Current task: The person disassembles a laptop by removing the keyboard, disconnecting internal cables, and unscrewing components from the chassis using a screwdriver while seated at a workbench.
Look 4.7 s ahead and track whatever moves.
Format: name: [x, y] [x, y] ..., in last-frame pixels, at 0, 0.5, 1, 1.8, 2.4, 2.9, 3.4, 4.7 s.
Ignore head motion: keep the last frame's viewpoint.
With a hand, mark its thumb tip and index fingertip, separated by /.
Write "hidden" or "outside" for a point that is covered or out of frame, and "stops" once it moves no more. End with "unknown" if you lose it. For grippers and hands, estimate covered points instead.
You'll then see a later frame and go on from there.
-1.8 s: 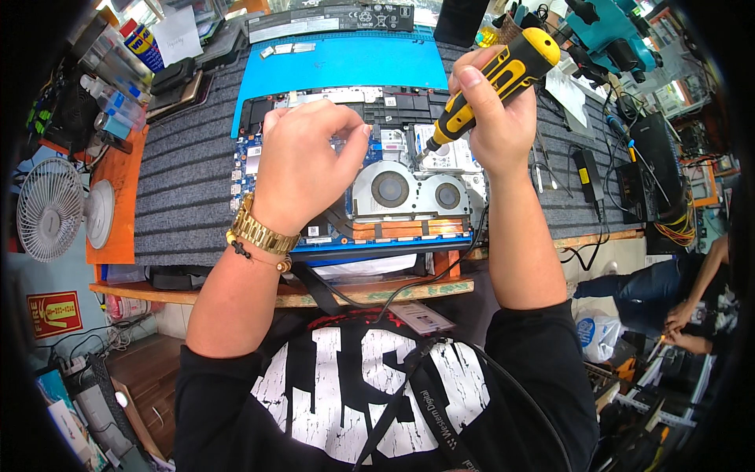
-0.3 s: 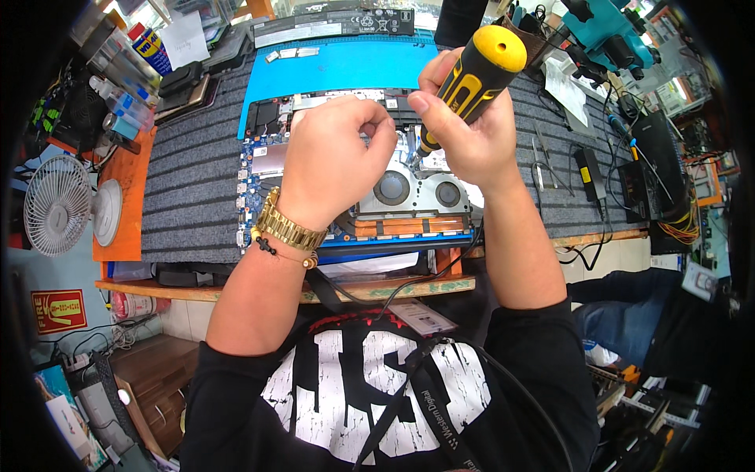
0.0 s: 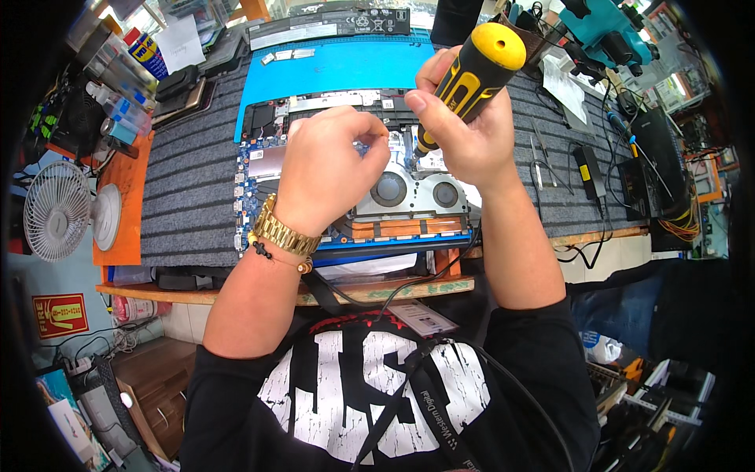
yellow and black electric screwdriver: [467, 87] [473, 89] [519, 91] [548, 80] [516, 66] [529, 68] [517, 64] [525, 61]
left hand: [381, 142]/[378, 138] [385, 142]/[377, 145] [403, 154]/[398, 152] [390, 154]/[385, 150] [390, 154]/[384, 151] [391, 149]/[384, 147] [412, 127]/[403, 124] [431, 179]/[429, 174]
right hand: [406, 102]/[433, 81] [413, 100]/[438, 81] [544, 61]/[525, 57] [529, 56]/[539, 59] [477, 62]/[499, 40] [495, 58]/[513, 56] [486, 58]/[503, 37] [496, 51]/[514, 40]

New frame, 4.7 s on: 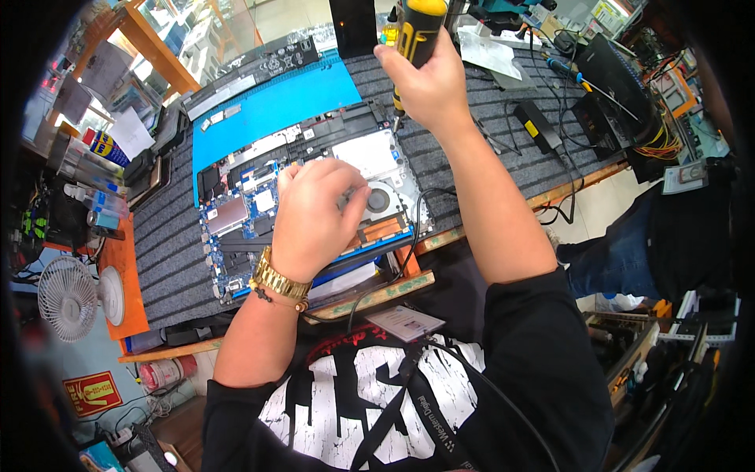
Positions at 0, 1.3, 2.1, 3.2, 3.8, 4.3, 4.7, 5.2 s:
yellow and black electric screwdriver: [414, 45] [445, 109] [439, 119] stops
orange wooden drawer: [297, 322] [297, 322] [297, 322] [288, 339] stops
left hand: [360, 190]/[356, 187] [263, 93]/[257, 92] [184, 202]/[180, 200] [282, 360]/[257, 350] [304, 318]/[293, 299] [299, 320]/[292, 303] [295, 315]/[279, 311] [297, 312]/[275, 314]
right hand: [378, 49]/[397, 30] [428, 97]/[442, 91] [450, 92]/[456, 82] [394, 332]/[392, 314] [359, 364]/[359, 329] [362, 376]/[371, 341] [343, 327]/[342, 300] [307, 327]/[336, 310]

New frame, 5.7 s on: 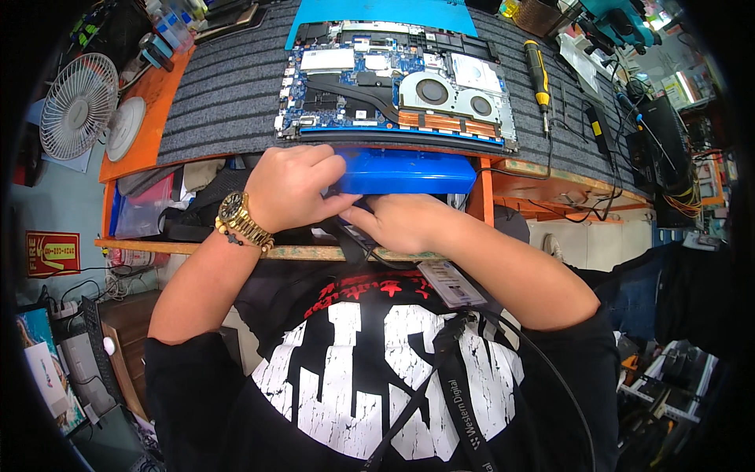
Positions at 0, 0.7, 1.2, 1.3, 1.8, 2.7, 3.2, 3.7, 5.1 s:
small green screwdriver: hidden [578, 74] [550, 55] [545, 57] [525, 55] [512, 61] [511, 64] [512, 63] [538, 99]
laptop with exposed internals: [395, 85] [395, 85] [395, 85] [395, 85] [395, 85] [395, 85] [395, 85] [395, 85] [394, 100]
left hand: [351, 193]/[325, 182] [378, 85]/[340, 101] [412, 50]/[390, 55] [381, 35]/[364, 43] [322, 32]/[312, 46] [328, 32]/[317, 46] [331, 31]/[319, 46] [330, 33]/[321, 47] [308, 47]/[276, 73]
right hand: [343, 211]/[365, 215] [567, 93]/[561, 64] [537, 56]/[539, 57] [535, 60]/[538, 59] [519, 59]/[528, 53] [509, 49]/[524, 54] [508, 56]/[530, 60] [512, 60]/[528, 59] [544, 119]/[533, 126]

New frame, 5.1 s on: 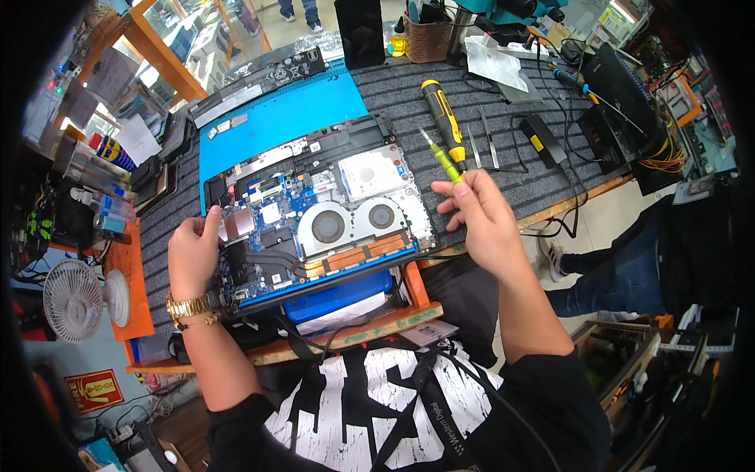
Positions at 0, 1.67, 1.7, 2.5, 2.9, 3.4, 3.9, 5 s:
small green screwdriver: [446, 163] [519, 236] [525, 245] [550, 336] [538, 378] [538, 354] [534, 348] [543, 339]
laptop with exposed internals: [315, 208] [329, 215] [332, 215] [446, 259] [481, 299] [480, 283] [461, 277] [447, 268]
left hand: [217, 205]/[207, 228] [173, 202]/[197, 191] [176, 199]/[200, 189] [268, 159]/[304, 165] [303, 163]/[337, 161] [302, 153]/[333, 156] [278, 158]/[309, 154] [277, 166]/[308, 168]
right hand: [458, 185]/[450, 193] [528, 253]/[507, 265] [533, 262]/[512, 275] [551, 343]/[544, 364] [546, 375]/[535, 391] [542, 360]/[533, 378] [537, 354]/[528, 371] [545, 346]/[534, 363]

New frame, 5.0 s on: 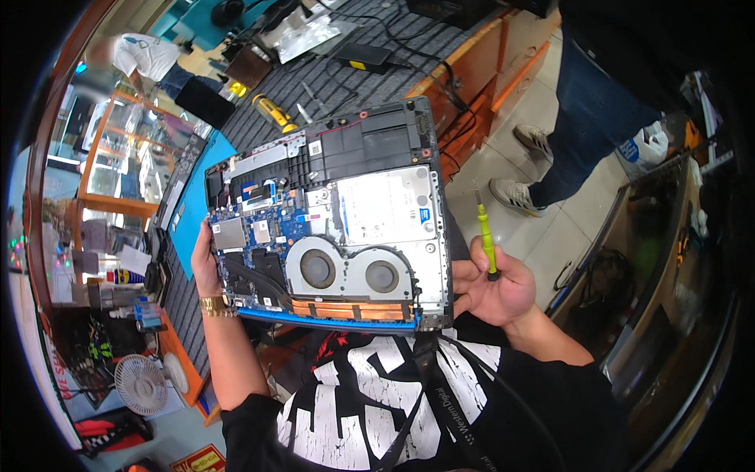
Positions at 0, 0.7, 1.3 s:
small green screwdriver: [486, 235] [351, 177] [260, 149]
laptop with exposed internals: [316, 222] [240, 250] [224, 250]
left hand: [202, 225]/[220, 213] [183, 291]/[195, 277] [184, 295]/[197, 285]
right hand: [500, 241]/[488, 267] [369, 179]/[359, 206] [275, 149]/[284, 166]

